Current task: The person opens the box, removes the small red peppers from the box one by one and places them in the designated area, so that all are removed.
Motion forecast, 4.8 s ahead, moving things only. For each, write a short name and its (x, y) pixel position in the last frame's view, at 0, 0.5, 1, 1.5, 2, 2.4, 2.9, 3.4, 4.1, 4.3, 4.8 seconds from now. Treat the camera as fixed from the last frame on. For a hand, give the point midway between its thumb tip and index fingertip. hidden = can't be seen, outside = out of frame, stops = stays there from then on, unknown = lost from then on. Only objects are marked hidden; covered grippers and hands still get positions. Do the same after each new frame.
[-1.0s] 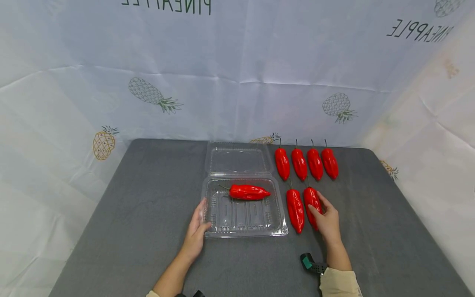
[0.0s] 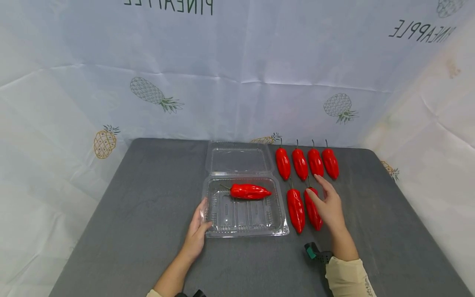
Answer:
small red pepper: (250, 192) (250, 192) (250, 192) (248, 193) (246, 195) (246, 196) (245, 196) (255, 193) (299, 186) (308, 188) (327, 189)
right hand: (313, 184) (295, 173) (263, 180) (243, 186) (243, 191) (245, 197) (244, 196) (253, 190) (300, 184) (311, 186) (331, 188)

